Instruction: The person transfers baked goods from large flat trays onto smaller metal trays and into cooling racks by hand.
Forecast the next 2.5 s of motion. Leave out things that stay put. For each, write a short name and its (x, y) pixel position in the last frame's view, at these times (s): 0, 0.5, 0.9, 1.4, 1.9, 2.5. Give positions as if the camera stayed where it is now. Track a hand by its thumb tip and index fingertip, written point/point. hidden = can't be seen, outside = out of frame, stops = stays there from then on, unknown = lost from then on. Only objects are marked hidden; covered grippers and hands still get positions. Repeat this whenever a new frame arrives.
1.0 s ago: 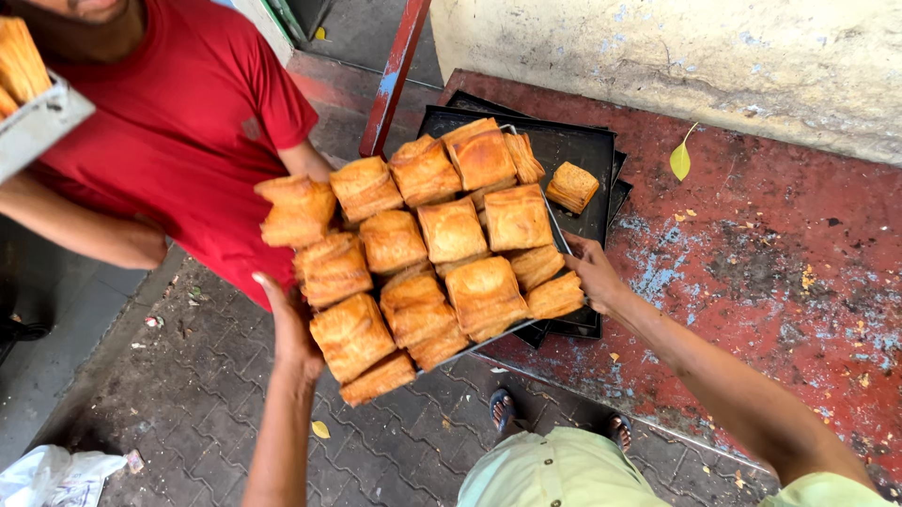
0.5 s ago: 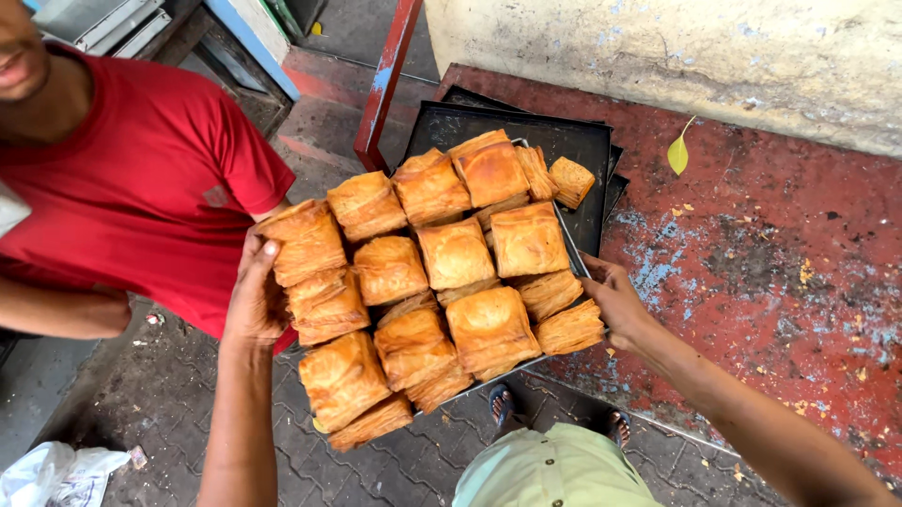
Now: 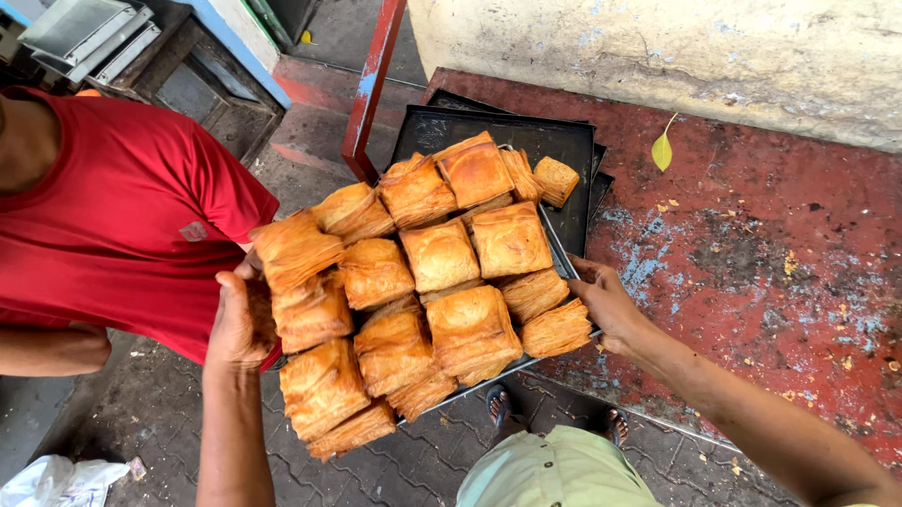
metal tray piled with puff pastries: (420, 289) (413, 264) (393, 245) (363, 169) (305, 129) (275, 123)
left hand: (224, 284)/(276, 256) (187, 228)/(220, 196) (193, 229)/(238, 214) (207, 230)/(238, 204) (211, 247)/(248, 213) (180, 251)/(221, 215)
right hand: (563, 282)/(552, 263) (558, 259)/(548, 244) (553, 217)/(536, 211) (535, 132)/(519, 144) (538, 159)/(528, 165) (443, 96)/(449, 97)

